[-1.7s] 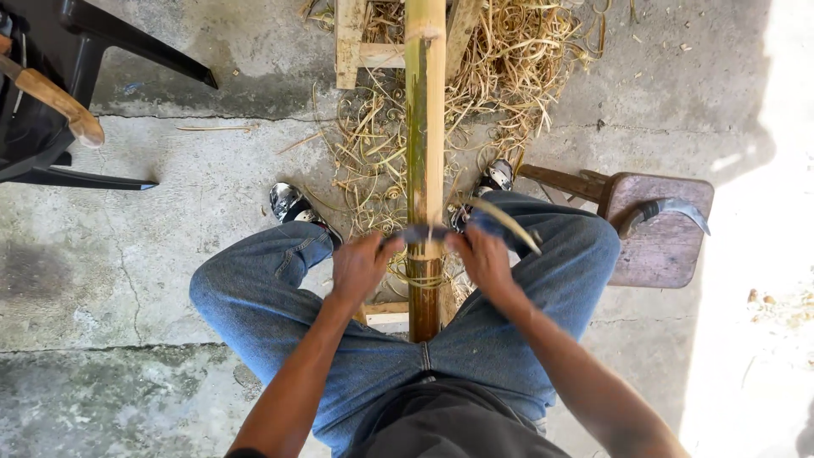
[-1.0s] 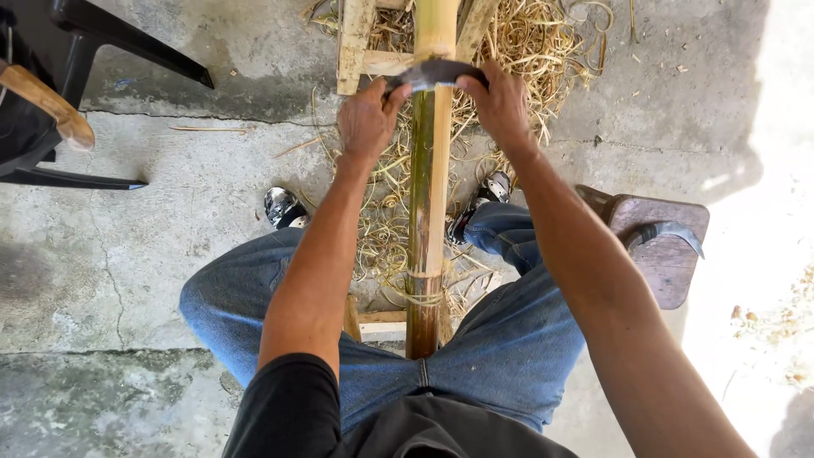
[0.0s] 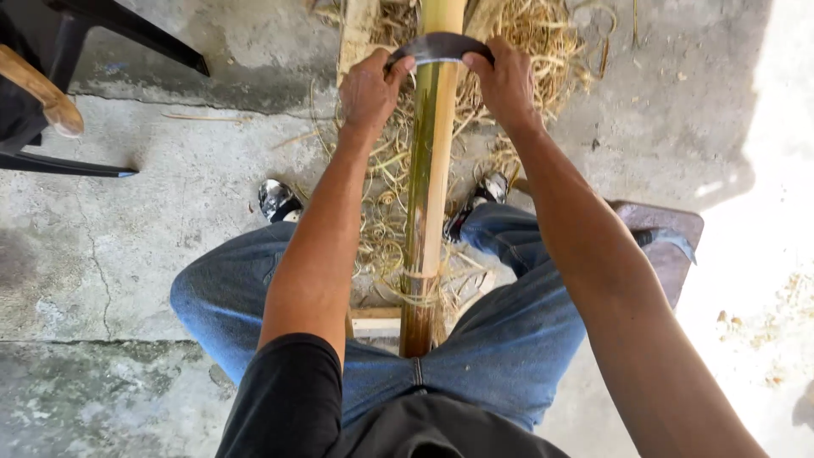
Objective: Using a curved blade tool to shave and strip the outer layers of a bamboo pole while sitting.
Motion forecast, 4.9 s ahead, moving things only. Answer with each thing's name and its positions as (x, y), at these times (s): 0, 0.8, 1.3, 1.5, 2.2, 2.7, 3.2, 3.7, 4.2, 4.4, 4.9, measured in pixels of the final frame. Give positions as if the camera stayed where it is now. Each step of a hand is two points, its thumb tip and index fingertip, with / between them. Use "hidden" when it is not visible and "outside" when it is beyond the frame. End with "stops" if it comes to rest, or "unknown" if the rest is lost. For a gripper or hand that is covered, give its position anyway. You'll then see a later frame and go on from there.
curved sickle blade with dark handle: (432, 47) (414, 221) (433, 63) (426, 153) (430, 47) (424, 180) (429, 96) (427, 109) (411, 218) (422, 90) (422, 149)
left hand: (410, 59)/(395, 73) (396, 227)/(378, 234) (412, 78)/(396, 96) (408, 164)/(392, 179) (411, 62)/(398, 77) (404, 190)/(399, 198) (408, 106)/(397, 125) (409, 125)/(401, 139) (391, 225)/(388, 231) (403, 105)/(396, 119) (405, 164)/(399, 173)
right hand: (468, 57)/(481, 66) (453, 238)/(462, 246) (468, 80)/(488, 84) (463, 161)/(479, 173) (468, 55)/(483, 65) (462, 186)/(476, 201) (469, 94)/(482, 106) (464, 114)/(483, 126) (449, 238)/(458, 239) (464, 89)/(477, 98) (460, 155)/(473, 166)

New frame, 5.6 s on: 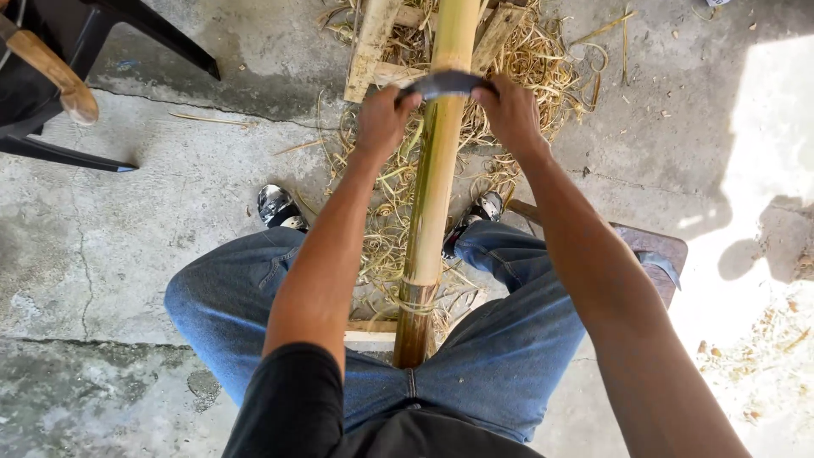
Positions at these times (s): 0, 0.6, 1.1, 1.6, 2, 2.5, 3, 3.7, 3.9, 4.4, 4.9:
curved sickle blade with dark handle: (440, 83) (420, 247) (440, 145) (356, 217) (315, 74) (401, 79) (418, 81) (408, 94) (416, 85) (387, 124) (425, 74)
bamboo pole: (434, 181) (434, 181) (434, 181) (434, 181) (432, 186) (448, 143) stops
left hand: (419, 94)/(405, 111) (401, 259)/(390, 260) (416, 161)/(398, 172) (346, 258)/(341, 276) (325, 127)/(331, 144) (388, 122)/(392, 145) (406, 122)/(407, 138) (394, 144)/(395, 159) (407, 122)/(402, 137) (373, 170)/(373, 185) (411, 117)/(404, 134)
right hand: (481, 87)/(486, 97) (457, 260)/(470, 270) (474, 153)/(481, 164) (499, 227)/(494, 232) (406, 217)/(440, 202) (433, 117)/(449, 98) (396, 41)/(414, 78) (384, 68)/(399, 105) (397, 46)/(413, 77) (365, 89)/(380, 126) (416, 26)/(429, 63)

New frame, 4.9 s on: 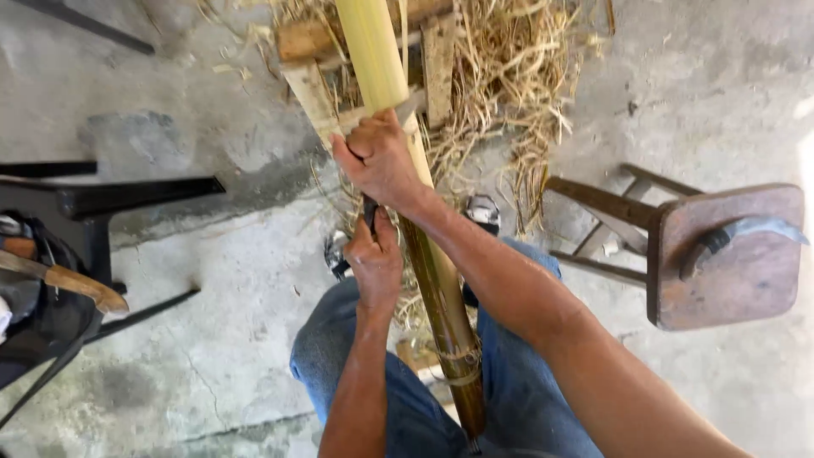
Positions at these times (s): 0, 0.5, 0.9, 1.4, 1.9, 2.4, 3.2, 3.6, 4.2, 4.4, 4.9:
curved sickle blade with dark handle: (371, 168) (372, 184) (376, 182) (375, 220) (367, 170) (367, 173) (370, 179) (366, 224) (340, 198) (338, 223) (334, 197)
left hand: (382, 212)/(385, 228) (387, 248)/(383, 253) (385, 224)/(387, 241) (382, 255)/(389, 267) (381, 220)/(379, 235) (376, 225)/(379, 239) (377, 227)/(375, 246) (378, 268)/(382, 278) (344, 241)/(347, 263) (345, 260)/(351, 289) (335, 240)/(334, 264)
right hand: (332, 138)/(367, 162) (331, 177)/(362, 201) (340, 157)/(370, 182) (324, 192)/(359, 210) (323, 158)/(362, 179) (323, 163)/(361, 184) (327, 158)/(365, 184) (329, 206)/(324, 195) (321, 141)/(351, 168) (324, 172)/(357, 204) (325, 148)/(319, 149)

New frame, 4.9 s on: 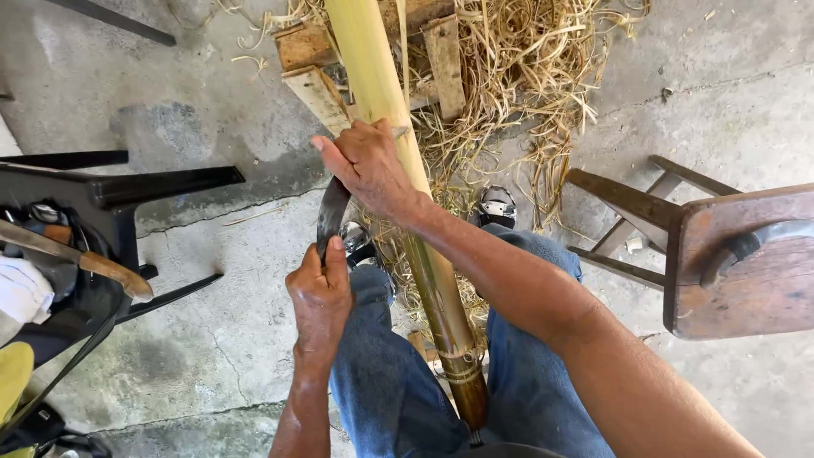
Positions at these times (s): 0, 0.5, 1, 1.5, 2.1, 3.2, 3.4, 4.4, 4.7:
curved sickle blade with dark handle: (334, 200) (326, 193) (329, 197) (341, 184) (348, 222) (363, 184) (357, 222) (363, 188) (355, 225)
left hand: (336, 242)/(336, 265) (322, 240)/(329, 261) (326, 244)/(330, 272) (351, 223)/(362, 244) (358, 257)/(371, 275) (376, 224)/(386, 238) (369, 255)/(381, 273) (375, 227)/(384, 241) (362, 260)/(377, 279)
right hand: (322, 154)/(319, 152) (327, 138)/(349, 157) (335, 146)/(350, 178) (310, 143)/(341, 160) (316, 189)/(352, 201) (327, 148)/(363, 164) (324, 191)/(358, 203) (325, 154)/(365, 168) (331, 199)/(365, 204)

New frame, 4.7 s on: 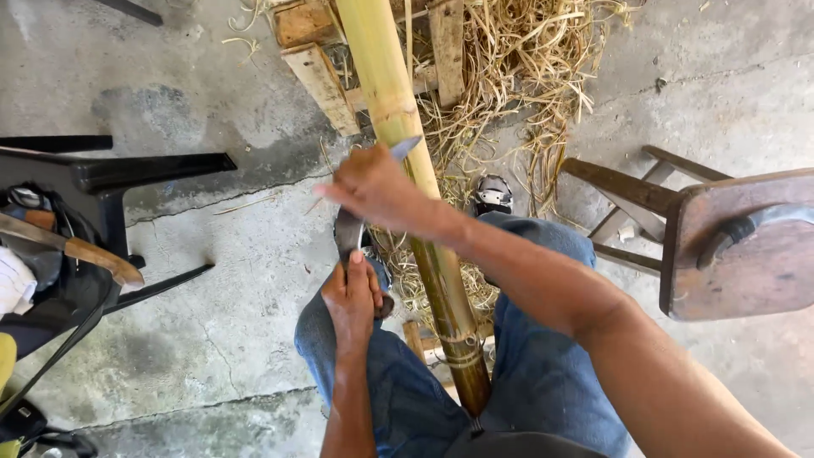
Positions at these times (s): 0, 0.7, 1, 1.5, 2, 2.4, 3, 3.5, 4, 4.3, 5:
curved sickle blade with dark handle: (348, 220) (374, 78) (394, 162) (384, 106) (426, 258) (418, 235) (396, 145) (437, 303) (375, 84) (399, 160) (393, 149)
left hand: (356, 255)/(371, 275) (360, 112)/(345, 141) (379, 185)/(361, 208) (368, 134)/(346, 157) (412, 285)/(391, 295) (399, 259)/(379, 266) (380, 171)/(365, 187) (422, 325)/(401, 334) (358, 112)/(346, 131) (384, 186)/(366, 199) (375, 177)/(369, 193)
right hand: (324, 193)/(357, 198) (399, 68)/(416, 65) (428, 162)/(437, 160) (412, 99)/(427, 100) (456, 253)/(473, 250) (449, 231)/(465, 226) (426, 141)/(444, 136) (476, 298)/(498, 300) (405, 86)/(430, 81) (431, 161)/(456, 154) (428, 150)/(453, 143)

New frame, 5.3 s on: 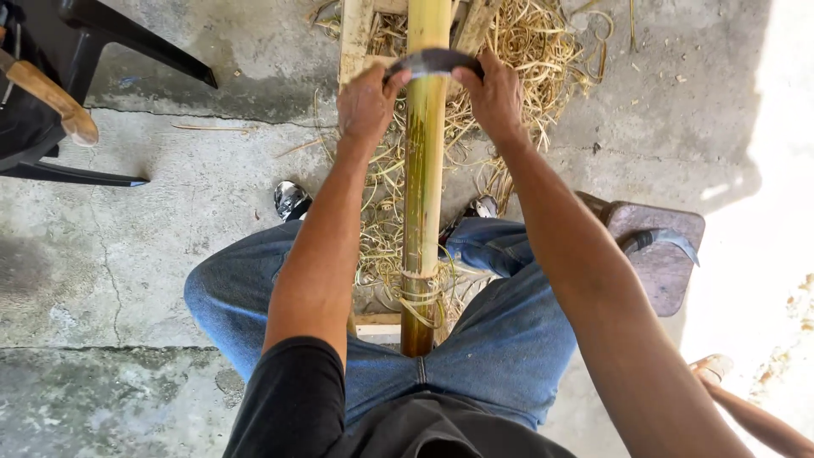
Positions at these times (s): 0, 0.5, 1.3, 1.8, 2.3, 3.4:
curved sickle blade with dark handle: (427, 61) (420, 233) (418, 98) (414, 265) (420, 78) (428, 221)
left hand: (409, 74)/(390, 88) (402, 243)/(385, 250) (400, 111)/(385, 117) (396, 270)/(377, 273) (403, 98)/(390, 112) (410, 237)/(390, 243)
right hand: (459, 65)/(472, 73) (451, 241)/(465, 243) (450, 105)/(465, 112) (442, 282)/(456, 291) (454, 86)/(468, 92) (456, 230)/(471, 227)

